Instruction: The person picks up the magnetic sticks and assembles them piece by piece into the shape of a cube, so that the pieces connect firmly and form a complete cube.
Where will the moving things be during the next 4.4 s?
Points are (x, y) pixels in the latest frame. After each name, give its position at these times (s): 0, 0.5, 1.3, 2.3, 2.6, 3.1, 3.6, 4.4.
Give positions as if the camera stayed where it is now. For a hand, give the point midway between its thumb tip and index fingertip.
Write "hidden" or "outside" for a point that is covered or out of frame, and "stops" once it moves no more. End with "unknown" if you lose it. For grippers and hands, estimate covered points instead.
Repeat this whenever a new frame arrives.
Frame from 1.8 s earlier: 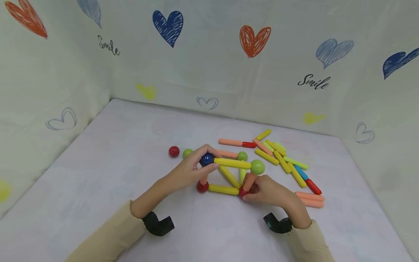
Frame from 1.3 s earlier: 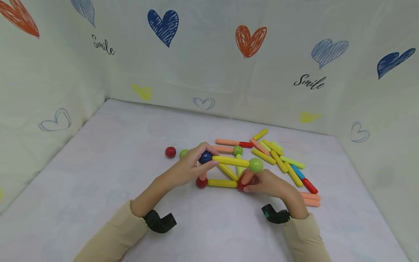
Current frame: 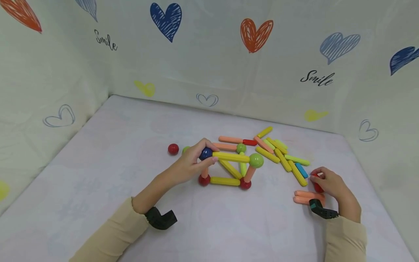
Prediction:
short red stick: (317, 183) (314, 152) (221, 171) (220, 167) stops
long yellow stick: (297, 173) (297, 173) (297, 173) (297, 173) (297, 173) (297, 173) (296, 175) (293, 161)
right hand: (314, 176) (312, 149) (222, 178) (225, 176) (255, 181) (303, 169) (297, 177) (290, 163)

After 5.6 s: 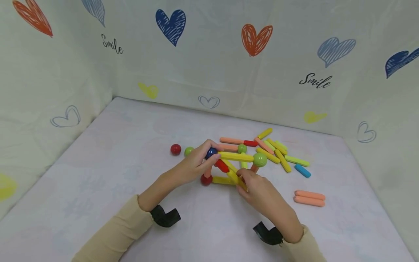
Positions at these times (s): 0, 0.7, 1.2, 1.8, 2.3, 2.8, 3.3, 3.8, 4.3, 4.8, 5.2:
short red stick: (223, 166) (223, 166) (223, 166) (223, 166) (223, 166) (223, 166) (223, 166) (221, 163) (217, 154) stops
long yellow stick: (238, 181) (237, 181) (236, 180) (236, 181) (233, 175) (236, 174) (236, 174) (235, 175) (224, 178) stops
long yellow stick: (236, 156) (236, 156) (236, 156) (236, 156) (236, 156) (236, 157) (235, 156) (235, 157) (228, 156) stops
left hand: (219, 156) (218, 155) (218, 155) (219, 155) (219, 155) (219, 155) (206, 175) (206, 183) (207, 166) (209, 180) (215, 189)
right hand: (236, 185) (233, 185) (236, 189) (234, 186) (231, 178) (235, 180) (251, 182) (247, 189) (234, 201) (250, 174) (248, 175)

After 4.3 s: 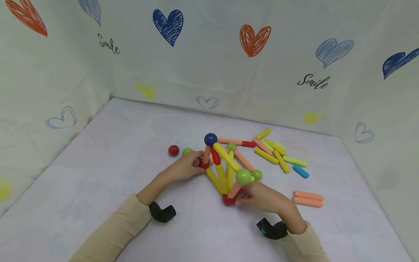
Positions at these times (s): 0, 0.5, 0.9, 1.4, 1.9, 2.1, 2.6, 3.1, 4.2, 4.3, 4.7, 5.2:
short red stick: (215, 155) (215, 155) (215, 155) (216, 148) (212, 142) (216, 139) stops
long yellow stick: (222, 179) (220, 179) (220, 179) (214, 172) (207, 167) (208, 161) stops
long yellow stick: (282, 162) (282, 162) (282, 162) (282, 162) (282, 162) (282, 162) (282, 162) (282, 162) (282, 160) (285, 156) (277, 146) (241, 168)
long yellow stick: (227, 156) (225, 157) (225, 156) (222, 150) (218, 144) (218, 144) (218, 143) (212, 143) stops
left hand: (205, 167) (208, 181) (213, 190) (211, 176) (206, 168) (202, 156) (207, 152) (208, 147) (213, 147) stops
right hand: (232, 202) (248, 175) (247, 176) (245, 185) (239, 188) (239, 188) (238, 188) (247, 181) (289, 171) (291, 167) (285, 157) (254, 176)

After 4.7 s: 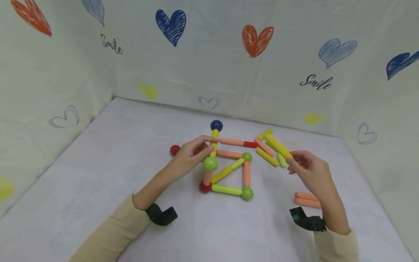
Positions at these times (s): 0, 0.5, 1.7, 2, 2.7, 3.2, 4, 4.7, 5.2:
long yellow stick: (279, 147) (243, 168) (236, 171) (236, 171) (238, 174) (242, 184) (242, 185) (241, 183) (241, 175)
long yellow stick: (214, 143) (214, 143) (231, 182) (231, 182) (231, 182) (234, 179) (238, 175) (216, 141) (217, 142)
left hand: (214, 147) (215, 147) (207, 164) (207, 166) (223, 156) (231, 180) (229, 177) (212, 149) (212, 149)
right hand: (287, 158) (255, 177) (249, 177) (249, 178) (251, 183) (256, 192) (255, 193) (255, 190) (254, 183)

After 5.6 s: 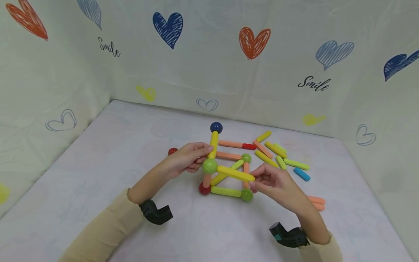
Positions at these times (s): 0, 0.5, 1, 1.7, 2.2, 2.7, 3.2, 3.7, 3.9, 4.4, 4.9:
red magnetic ball: (172, 151) (172, 151) (173, 152) hidden hidden hidden hidden hidden hidden (219, 206) (219, 206)
green magnetic ball: (187, 154) (187, 154) (187, 154) (188, 158) (191, 171) (199, 207) (232, 212) stops
left hand: (211, 154) (199, 150) (177, 153) (187, 160) (191, 174) (199, 210) (233, 218) (235, 217) (235, 215) (214, 156) (222, 168)
right hand: (249, 183) (248, 176) (249, 175) (247, 175) (247, 176) (247, 176) (248, 176) (247, 175) stops

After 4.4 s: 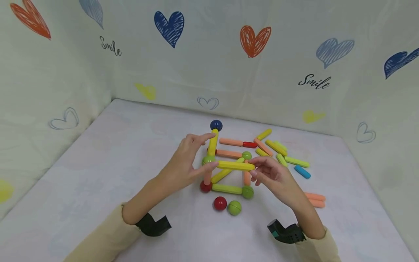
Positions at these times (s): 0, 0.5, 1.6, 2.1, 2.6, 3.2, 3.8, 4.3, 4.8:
long yellow stick: (263, 154) (263, 154) (263, 154) (263, 154) (263, 154) (263, 157) (262, 167) (254, 180) (253, 183)
green magnetic ball: (234, 207) (234, 207) (240, 196) (262, 169) stops
left hand: (216, 153) (223, 165) stops
right hand: (249, 170) (248, 170) (239, 200) (262, 173) (288, 159) (270, 166) (267, 177) (251, 188) (249, 191)

